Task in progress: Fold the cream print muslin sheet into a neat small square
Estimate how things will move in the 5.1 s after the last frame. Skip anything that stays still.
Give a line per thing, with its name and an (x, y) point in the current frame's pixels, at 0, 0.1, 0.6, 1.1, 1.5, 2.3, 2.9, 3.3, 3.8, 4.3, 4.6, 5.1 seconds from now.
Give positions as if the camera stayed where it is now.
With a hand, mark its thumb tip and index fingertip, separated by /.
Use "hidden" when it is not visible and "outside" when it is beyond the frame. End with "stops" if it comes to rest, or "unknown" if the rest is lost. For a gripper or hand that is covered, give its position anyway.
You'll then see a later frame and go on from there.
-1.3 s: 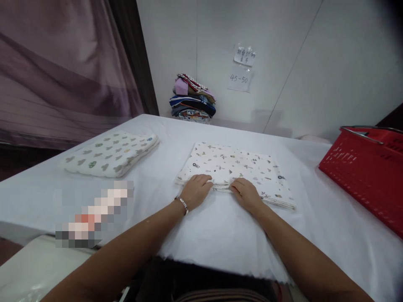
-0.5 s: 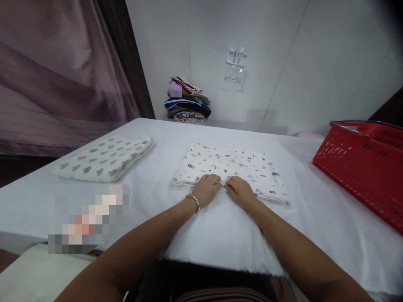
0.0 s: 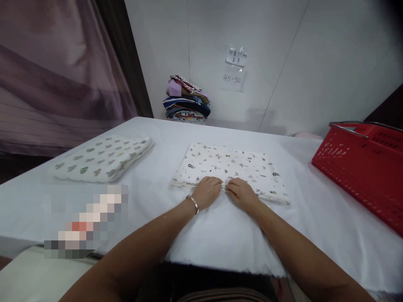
right hand: (228, 190)/(225, 190) (227, 193)/(225, 190) (229, 189)/(226, 189) (228, 190)/(224, 189) (244, 193)/(236, 187) (254, 194)/(249, 189) (242, 190)/(240, 191) (245, 188)/(241, 189) (243, 191)/(240, 190) (243, 189)/(240, 187) (243, 190)/(239, 189) (243, 191)/(242, 193)

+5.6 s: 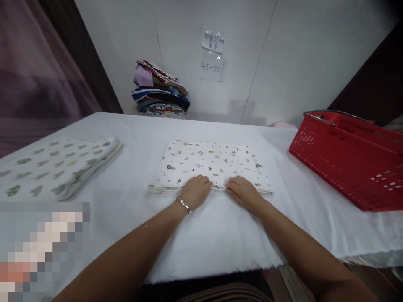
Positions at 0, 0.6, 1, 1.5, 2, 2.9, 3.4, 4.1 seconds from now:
left hand: (209, 188)/(212, 188) (210, 190)/(212, 187) (222, 189)/(220, 187) (223, 187)/(220, 189) (220, 185)/(221, 186) (219, 189)/(221, 190) (216, 189)/(220, 189) (214, 189)/(221, 188)
right hand: (229, 189)/(226, 190) (230, 187)/(225, 187) (229, 187)/(226, 187) (229, 189)/(225, 187) (232, 185)/(227, 184) (234, 190)/(227, 189) (239, 189)/(231, 187) (261, 179)/(264, 182)

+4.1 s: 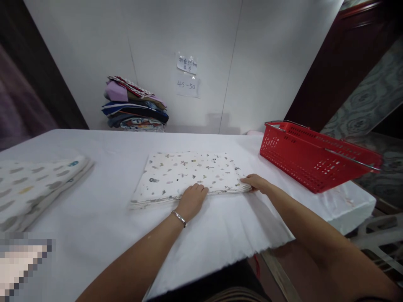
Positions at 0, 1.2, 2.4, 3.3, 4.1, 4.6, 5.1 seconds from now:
left hand: (199, 195)/(207, 194) (204, 198)/(207, 197) (187, 196)/(186, 191) (206, 207)/(206, 188) (209, 209)/(204, 188) (210, 209)/(204, 190) (207, 208)/(202, 182)
right hand: (240, 180)/(243, 183) (212, 210)/(207, 190) (210, 211)/(204, 193) (224, 168)/(226, 163) (187, 163)/(188, 157) (158, 164)/(161, 157) (153, 164)/(155, 158)

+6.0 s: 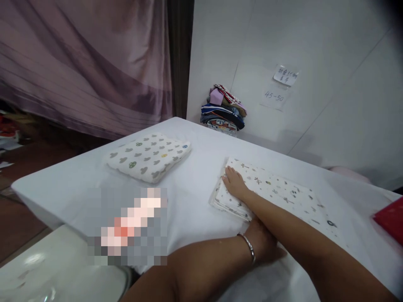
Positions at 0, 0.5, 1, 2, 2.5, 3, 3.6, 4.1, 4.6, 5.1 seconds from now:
left hand: (290, 251)/(290, 216) (287, 248)/(286, 223) (286, 248)/(285, 225) (285, 249)/(281, 226) (284, 248)/(282, 225) (280, 239)/(286, 222) (284, 243)/(283, 222) stops
right hand: (224, 177)/(226, 169) (222, 203)/(223, 204) (222, 201)/(222, 205) (219, 209)/(221, 207) (218, 206)/(218, 206) unknown

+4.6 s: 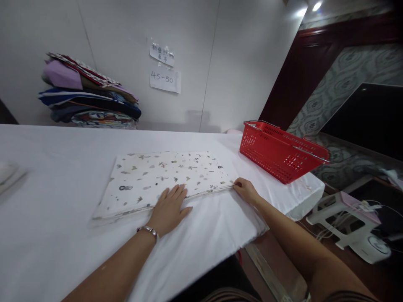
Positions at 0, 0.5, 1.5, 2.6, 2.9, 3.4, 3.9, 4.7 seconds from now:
right hand: (235, 186)/(234, 187) (236, 187)/(236, 189) (236, 188)/(234, 187) (221, 187)/(219, 189) (222, 190)/(219, 191) (221, 188)/(220, 191) (222, 190)/(220, 191) (233, 188)/(228, 185)

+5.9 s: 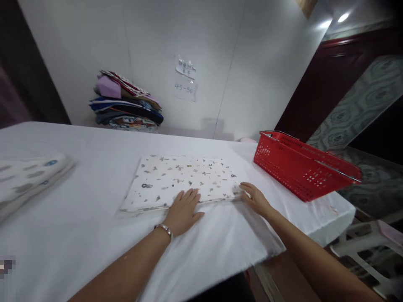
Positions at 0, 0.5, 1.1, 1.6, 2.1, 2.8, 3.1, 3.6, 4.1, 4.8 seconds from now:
left hand: (202, 212)/(201, 196) (202, 214)/(201, 197) (203, 216)/(201, 197) (190, 185)/(184, 175) (162, 175)/(154, 167) (168, 164)/(160, 158) unknown
right hand: (241, 193)/(237, 188) (223, 189)/(224, 181) (220, 179)/(222, 173) (218, 178)/(221, 171) (218, 176)/(221, 170) (184, 162)/(188, 155) unknown

